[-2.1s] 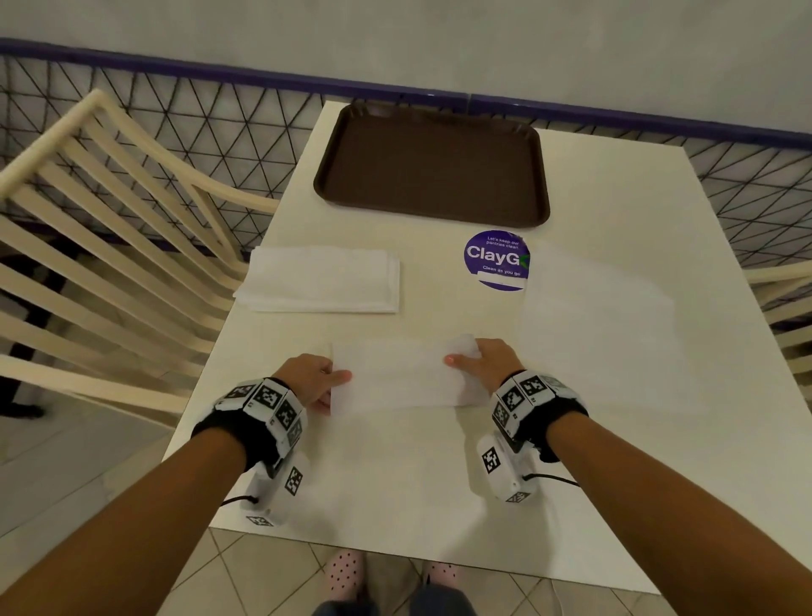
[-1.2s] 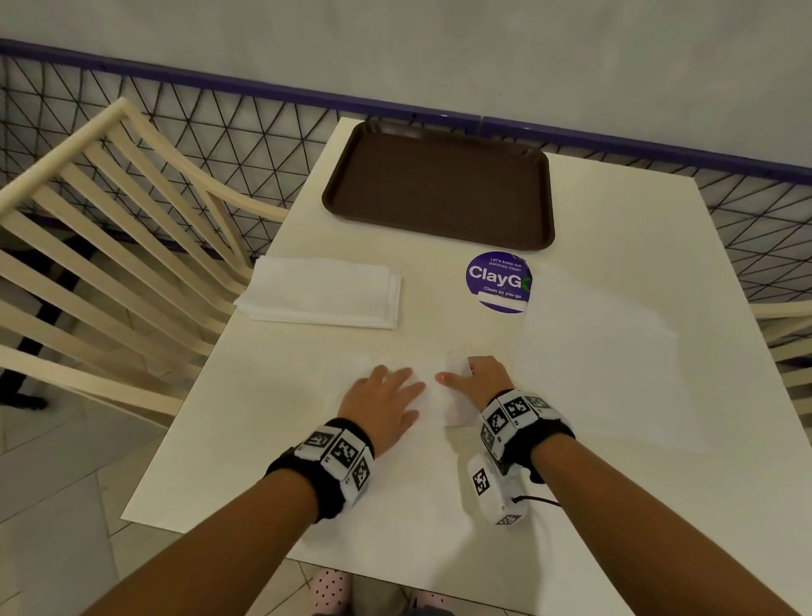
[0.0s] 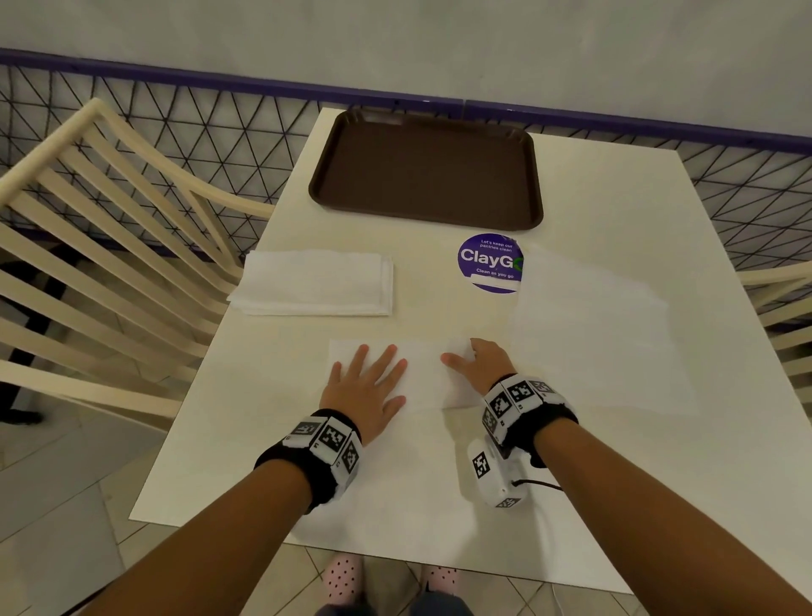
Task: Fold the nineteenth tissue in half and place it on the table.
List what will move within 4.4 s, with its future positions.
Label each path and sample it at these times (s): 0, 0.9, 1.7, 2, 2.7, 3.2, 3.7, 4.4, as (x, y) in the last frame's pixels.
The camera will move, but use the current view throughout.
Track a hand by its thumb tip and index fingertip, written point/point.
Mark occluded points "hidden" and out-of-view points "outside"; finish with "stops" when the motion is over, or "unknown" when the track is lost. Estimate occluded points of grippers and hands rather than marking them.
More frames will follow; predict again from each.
white paper tissue: (403, 373) (403, 364) (400, 369) (397, 371) (402, 363) (399, 323) (313, 211) (317, 279)
left hand: (401, 396)/(403, 357) (401, 399)/(399, 354) (431, 430)/(436, 394) (377, 416)/(375, 398) (378, 405)/(388, 358) (369, 327)/(380, 314) (237, 216)/(286, 181) (296, 302)/(297, 304)
right hand: (441, 353)/(464, 345) (408, 424)/(402, 384) (456, 406)/(449, 392) (451, 396)/(460, 392) (437, 394)/(429, 389) (456, 296)/(440, 298) (384, 213)/(353, 200) (398, 300)/(385, 278)

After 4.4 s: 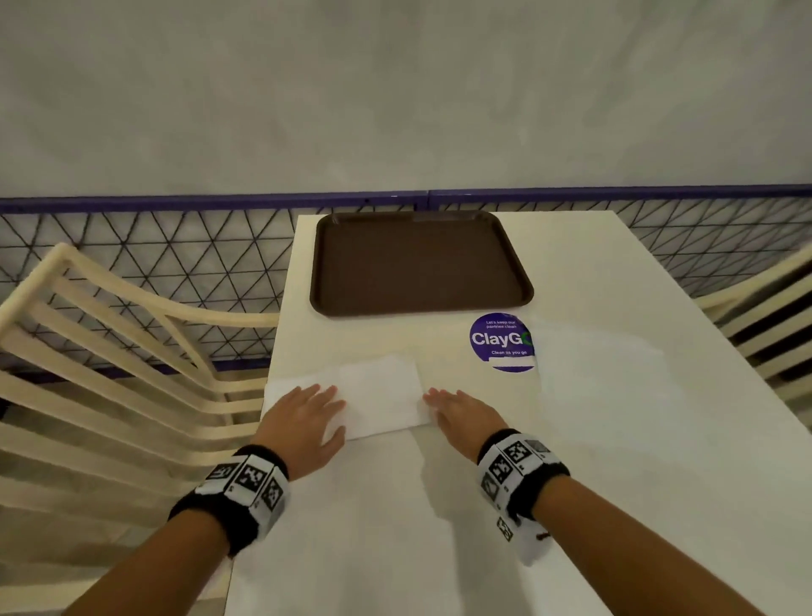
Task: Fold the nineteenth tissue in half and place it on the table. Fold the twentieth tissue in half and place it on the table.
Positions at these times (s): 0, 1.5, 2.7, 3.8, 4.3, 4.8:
white paper tissue: (615, 385) (605, 387) (596, 363) (482, 469) (476, 468) (477, 465)
left hand: (342, 433)/(333, 429) (571, 432)/(576, 403) (601, 359)/(592, 356) (433, 467)/(426, 484) (417, 456)/(411, 482) (426, 464)/(401, 454)
right hand: (441, 406)/(419, 384) (603, 446)/(590, 423) (634, 386)/(607, 365) (542, 461)/(543, 458) (516, 444)/(545, 446) (518, 445)/(554, 440)

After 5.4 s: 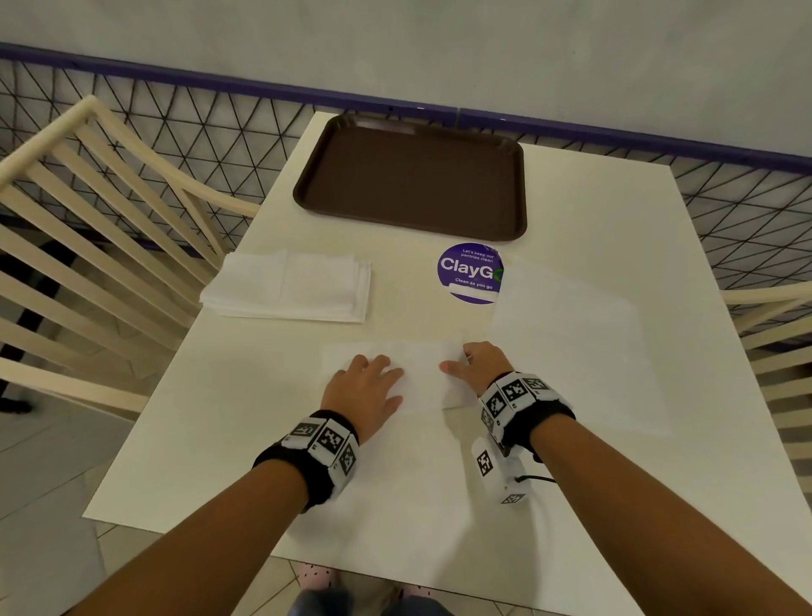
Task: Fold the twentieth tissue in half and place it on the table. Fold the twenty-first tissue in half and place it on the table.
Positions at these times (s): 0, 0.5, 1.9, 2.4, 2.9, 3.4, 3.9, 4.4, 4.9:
white paper tissue: (397, 376) (399, 379) (397, 372) (401, 366) (330, 224) (282, 280) stops
left hand: (402, 401)/(401, 371) (407, 397)/(404, 357) (380, 414)/(387, 377) (377, 394)/(385, 380) (280, 215)/(305, 204) (224, 287)/(265, 258) (250, 315)/(251, 312) (389, 338)/(388, 348) (432, 401)/(447, 379)
right hand: (441, 362)/(470, 366) (421, 419)/(426, 395) (431, 404)/(438, 393) (437, 393)/(432, 384) (401, 217)/(382, 211) (344, 286)/(320, 261) (338, 311)/(336, 290) (504, 388)/(520, 358) (512, 437)/(515, 406)

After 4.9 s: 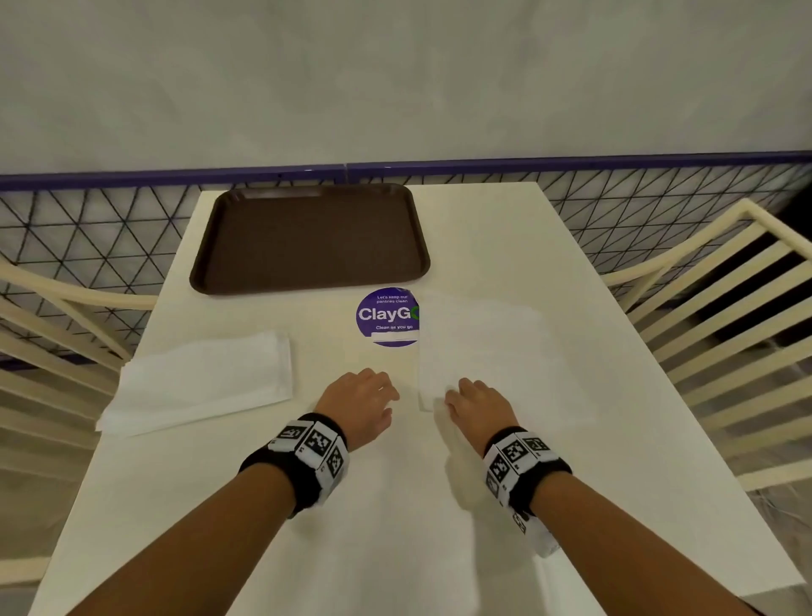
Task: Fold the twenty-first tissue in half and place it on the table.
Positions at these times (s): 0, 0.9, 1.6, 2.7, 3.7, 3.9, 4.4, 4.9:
white paper tissue: (488, 354) (374, 400) (350, 466) (339, 447) (337, 445) (340, 441) (340, 441) (336, 448)
left hand: (379, 458)/(389, 432) (338, 449)/(346, 435) (295, 481)/(295, 486) (277, 455)/(257, 479) (342, 468)/(304, 432) (343, 468)/(305, 433) (339, 468)/(307, 429) (342, 501)/(341, 490)
right hand: (465, 468)/(460, 437) (410, 435)/(390, 424) (392, 458)/(394, 446) (382, 412)/(409, 417) (364, 461)/(364, 446) (330, 496)/(345, 471) (404, 465)/(397, 440) (400, 458)/(410, 451)

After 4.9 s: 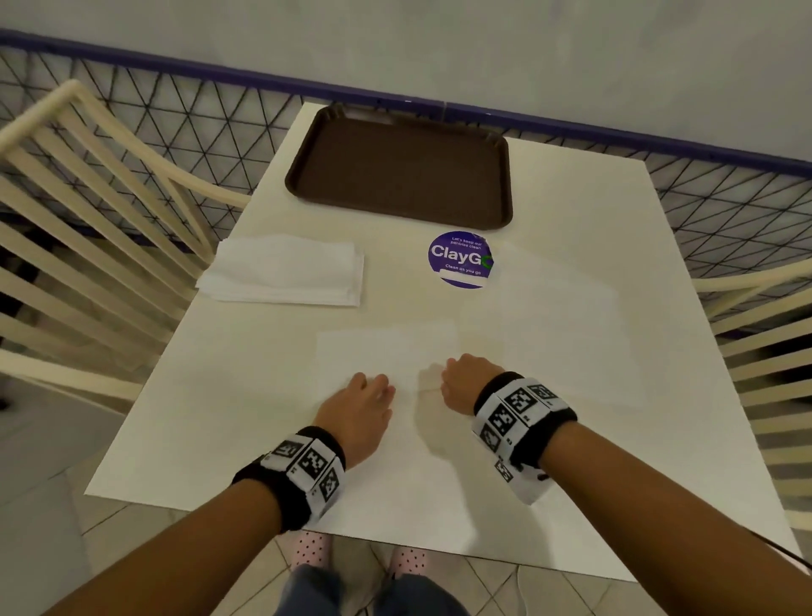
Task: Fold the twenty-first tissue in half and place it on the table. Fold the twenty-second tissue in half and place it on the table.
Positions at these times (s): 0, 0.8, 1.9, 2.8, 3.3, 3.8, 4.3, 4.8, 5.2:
white paper tissue: (388, 359) (389, 356) (284, 209) (288, 268) (279, 269) stops
white paper tissue: (562, 320) (562, 320) (562, 320) (562, 320) (562, 320) (549, 324) (493, 307) (402, 376) (407, 355)
left hand: (389, 400)/(385, 396) (366, 387)/(366, 349) (214, 251)/(237, 220) (274, 284)/(260, 289) (469, 322)/(470, 315) (503, 349)/(532, 311) (438, 315)/(470, 306) (352, 379)/(338, 388) (351, 354)/(339, 366)
right hand: (446, 382)/(455, 380) (433, 380)/(425, 370) (336, 216)/(319, 187) (344, 283)/(347, 266) (526, 385)/(530, 353) (548, 354)/(547, 357) (531, 348)/(513, 321) (457, 378)/(457, 388) (455, 352)/(459, 360)

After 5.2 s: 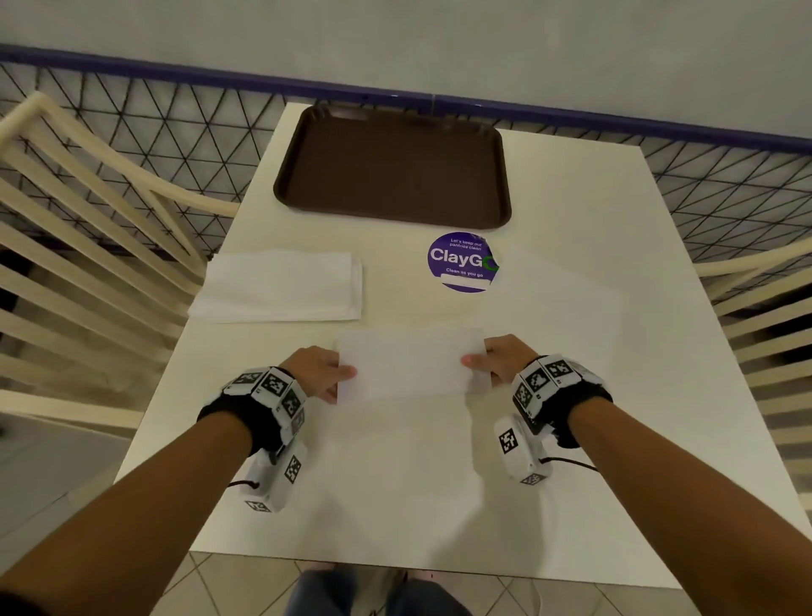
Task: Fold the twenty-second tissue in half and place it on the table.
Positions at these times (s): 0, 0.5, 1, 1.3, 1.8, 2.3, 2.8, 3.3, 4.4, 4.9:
white paper tissue: (412, 363) (408, 360) (412, 360) (408, 358) (411, 357) (408, 358) (410, 358) (406, 359) (376, 270) (268, 220)
left hand: (355, 370)/(345, 384) (351, 354)/(335, 371) (350, 354)/(352, 323) (397, 365)/(384, 340) (408, 370)/(385, 337) (406, 373)/(387, 342) (405, 415)/(405, 389) (388, 396)/(383, 360) (350, 265)/(370, 254) (199, 238)/(239, 199)
right hand: (462, 361)/(467, 369) (457, 343)/(485, 350) (452, 346)/(483, 349) (453, 344)/(484, 347) (418, 414)/(407, 383) (467, 400)/(456, 374) (469, 387)/(465, 383) (449, 386)/(447, 367) (412, 259)/(398, 241) (332, 233)/(307, 196)

